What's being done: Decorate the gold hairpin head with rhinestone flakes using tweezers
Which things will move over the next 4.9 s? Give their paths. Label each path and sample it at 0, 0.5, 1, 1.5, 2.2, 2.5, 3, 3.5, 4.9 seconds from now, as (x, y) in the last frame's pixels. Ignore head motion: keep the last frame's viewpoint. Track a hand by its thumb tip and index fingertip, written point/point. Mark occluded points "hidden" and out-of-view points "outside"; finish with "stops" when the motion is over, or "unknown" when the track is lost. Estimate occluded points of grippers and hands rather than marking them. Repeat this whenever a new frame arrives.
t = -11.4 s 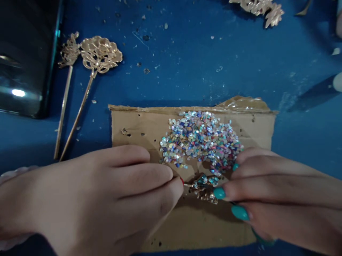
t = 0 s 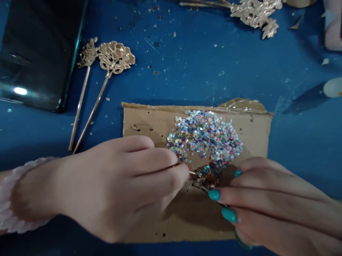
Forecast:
metal tweezers: (247, 220) (248, 221) (246, 217) (246, 217) (273, 218) (289, 203) (299, 206) (299, 211) (252, 223)
left hand: (169, 196)/(176, 186) (172, 184)/(183, 183) (165, 187)/(182, 183) (162, 186)/(186, 183) (161, 186)/(182, 183) (163, 188)/(181, 184) (167, 188)/(178, 184) (169, 188)/(177, 181) (176, 183)/(178, 185)
right hand: (244, 220)/(221, 212) (239, 244)/(224, 218) (234, 234)/(226, 217) (240, 226)/(222, 220) (274, 240)/(252, 226) (261, 195)/(253, 196) (258, 183)/(253, 190) (260, 185)/(255, 191) (235, 212)/(219, 209)

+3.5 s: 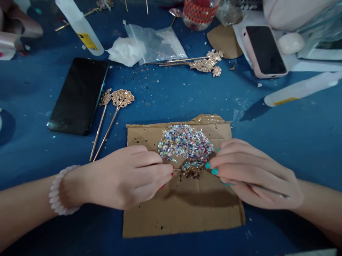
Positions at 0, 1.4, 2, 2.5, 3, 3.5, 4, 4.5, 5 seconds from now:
metal tweezers: (240, 181) (219, 198) (218, 199) (216, 196) (216, 195) (216, 194) (216, 196) stops
left hand: (161, 180)/(168, 178) (165, 175)/(170, 183) (167, 176)/(166, 183) (167, 177)/(167, 182) (167, 179)/(166, 185) (166, 175)/(168, 180) (165, 176)/(167, 181) (166, 177)/(168, 182) (165, 177)/(166, 184)
right hand: (220, 170)/(217, 174) (209, 193)/(200, 194) (216, 197)/(199, 196) (213, 196)/(199, 194) unknown

